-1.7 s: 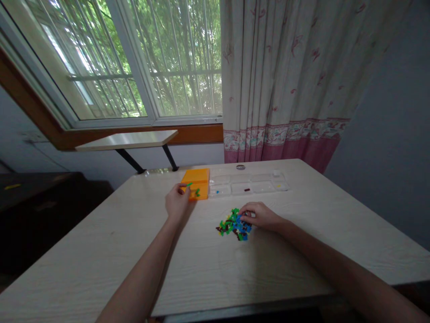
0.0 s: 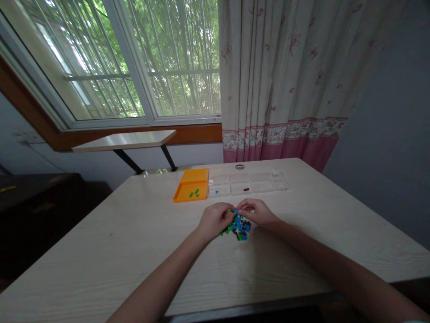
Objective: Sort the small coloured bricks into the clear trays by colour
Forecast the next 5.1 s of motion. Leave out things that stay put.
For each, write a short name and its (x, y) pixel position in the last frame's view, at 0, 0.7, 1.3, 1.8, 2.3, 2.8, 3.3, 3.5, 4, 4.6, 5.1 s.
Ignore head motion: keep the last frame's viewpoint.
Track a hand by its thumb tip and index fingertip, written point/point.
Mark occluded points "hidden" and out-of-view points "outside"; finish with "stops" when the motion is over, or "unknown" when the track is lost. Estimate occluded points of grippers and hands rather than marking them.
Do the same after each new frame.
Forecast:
blue brick: (235, 211) (217, 192) (217, 191) (208, 188) (214, 192) stops
dark brown brick: hidden hidden hidden hidden hidden hidden (237, 209) (237, 210) (255, 188) (257, 187) (257, 184)
left hand: (234, 214)/(235, 211) (216, 196)/(215, 193) (215, 195)/(213, 192) (208, 190)/(205, 190) (225, 205)/(225, 206) (238, 216)/(237, 212) (235, 212)/(235, 210) (235, 212)/(236, 210) (219, 214)/(219, 214) (219, 235)/(216, 226) (216, 231)/(216, 225)
right hand: (237, 212)/(236, 210) (246, 212)/(243, 212) (246, 215)/(244, 214) (247, 218)/(250, 216) (247, 215)/(246, 215) (242, 211)/(240, 211) (240, 211)/(238, 209) (240, 212)/(238, 209) (257, 192)/(254, 191) (260, 190)/(258, 189) (260, 187)/(258, 186)

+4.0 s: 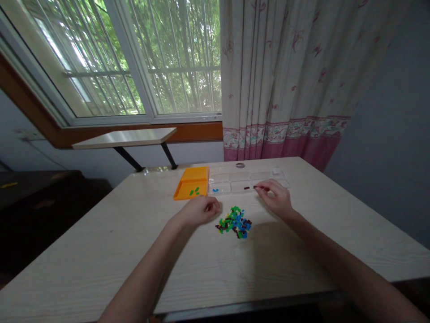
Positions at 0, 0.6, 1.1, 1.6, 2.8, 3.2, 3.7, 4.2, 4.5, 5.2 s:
dark brown brick: (255, 187) (257, 185) (258, 182) (250, 183) (245, 188) stops
tiny reddish-brown brick: hidden hidden (216, 223) (217, 223) (234, 212) (239, 203) (249, 190) (248, 191) (248, 190) (242, 183)
left hand: (219, 212)/(219, 212) (219, 233)/(216, 224) (216, 229)/(216, 223) (214, 225)/(214, 224) (231, 215)/(233, 215) (223, 207)/(224, 209) (215, 224)/(216, 224) (215, 224)/(215, 225) (216, 228)/(218, 226) (218, 230)/(219, 226)
right hand: (257, 191)/(254, 190) (261, 188)/(258, 187) (260, 185)/(258, 184) (253, 184)/(252, 184) (237, 215)/(235, 213) (243, 205)/(241, 205) (255, 193)/(252, 192) (255, 194)/(251, 193) (254, 194)/(250, 192) (245, 185)/(243, 185)

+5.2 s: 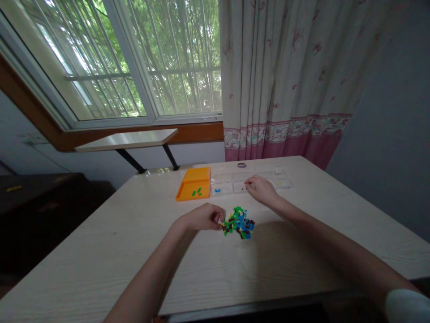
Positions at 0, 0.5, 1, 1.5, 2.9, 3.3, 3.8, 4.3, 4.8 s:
small yellow brick: hidden hidden (220, 223) (222, 218) (237, 206) (242, 200) (260, 186) (276, 173) (285, 177)
left hand: (222, 230)/(222, 226) (218, 227)/(222, 227) (214, 225)/(219, 225) (219, 219)/(220, 222) (239, 206)/(235, 209) (236, 210)/(231, 213) (227, 240)/(225, 232) (225, 237)/(226, 232) (222, 228)/(229, 232)
right hand: (248, 185)/(246, 185) (245, 205)/(243, 206) (244, 207)/(241, 207) (243, 209)/(240, 209) (241, 208)/(238, 207) (246, 202)/(243, 202) (263, 187)/(260, 186) (278, 176)/(276, 175) (288, 178)/(286, 178)

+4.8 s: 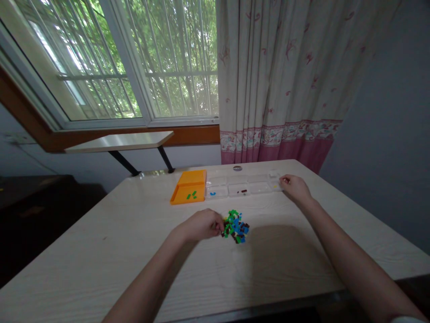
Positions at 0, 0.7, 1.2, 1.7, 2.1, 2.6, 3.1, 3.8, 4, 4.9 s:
tiny green brick: hidden (228, 207) (233, 210) (233, 209) (232, 209) (217, 198) (215, 195) (183, 194) (182, 199) (182, 199)
left hand: (216, 232)/(224, 236) (233, 211)/(224, 207) (234, 213)/(229, 212) (232, 211)/(232, 210) (232, 211)/(232, 212) (214, 199)/(215, 197) (212, 197)/(212, 195) (185, 194)/(184, 194) (210, 201)/(211, 200) (229, 214)/(232, 213)
right hand: (282, 181)/(281, 181) (236, 212)/(232, 209) (236, 213)/(234, 212) (237, 211)/(235, 210) (236, 212)/(234, 210) (244, 214)/(242, 214) (244, 215)/(241, 214) (243, 212)/(242, 213) (241, 212)/(240, 213) (233, 211)/(234, 214)

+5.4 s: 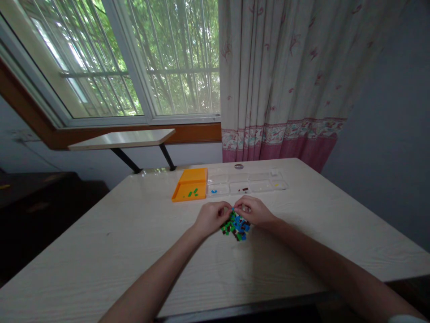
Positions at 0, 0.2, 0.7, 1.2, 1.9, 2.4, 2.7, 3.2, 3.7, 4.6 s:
tiny blue brick: (233, 208) (233, 208) (232, 179) (237, 184) (207, 187) (210, 192) stops
short green brick: hidden hidden hidden hidden hidden hidden hidden (239, 207) (238, 204) (231, 189)
left hand: (229, 212)/(231, 211) (231, 210)/(232, 209) (230, 183)/(230, 182) (233, 188)/(233, 186) (205, 188)/(204, 188) (208, 189)/(207, 188) (219, 196)/(219, 195) (236, 208)/(236, 206) (236, 206)/(237, 203) (228, 194)/(228, 190)
right hand: (236, 211)/(235, 209) (236, 209)/(235, 208) (243, 211)/(239, 210) (243, 213)/(239, 212) (243, 213)/(239, 212) (243, 213)/(240, 212) (244, 211)/(241, 212) (243, 207)/(242, 208) (240, 203)/(240, 206) (241, 210)/(240, 209)

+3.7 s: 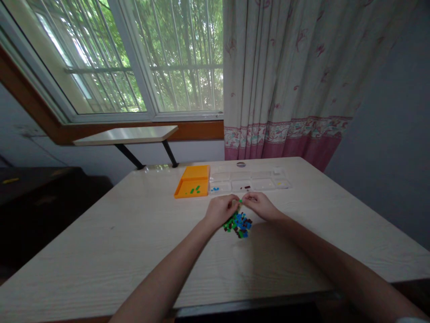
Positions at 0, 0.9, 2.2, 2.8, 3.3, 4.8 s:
short green brick: (241, 202) (234, 187) hidden (197, 190) stops
small pale yellow brick: hidden hidden hidden (240, 204) (239, 202) (258, 182)
left hand: (238, 204)/(239, 201) (231, 191)/(231, 187) (211, 185)/(209, 190) (239, 208)/(238, 205) (238, 205)/(237, 203) (222, 220)/(223, 218)
right hand: (242, 201)/(242, 204) (243, 207)/(242, 206) (243, 208)/(242, 208) (241, 204)/(240, 206) (241, 203)/(240, 203) (261, 186)/(259, 185)

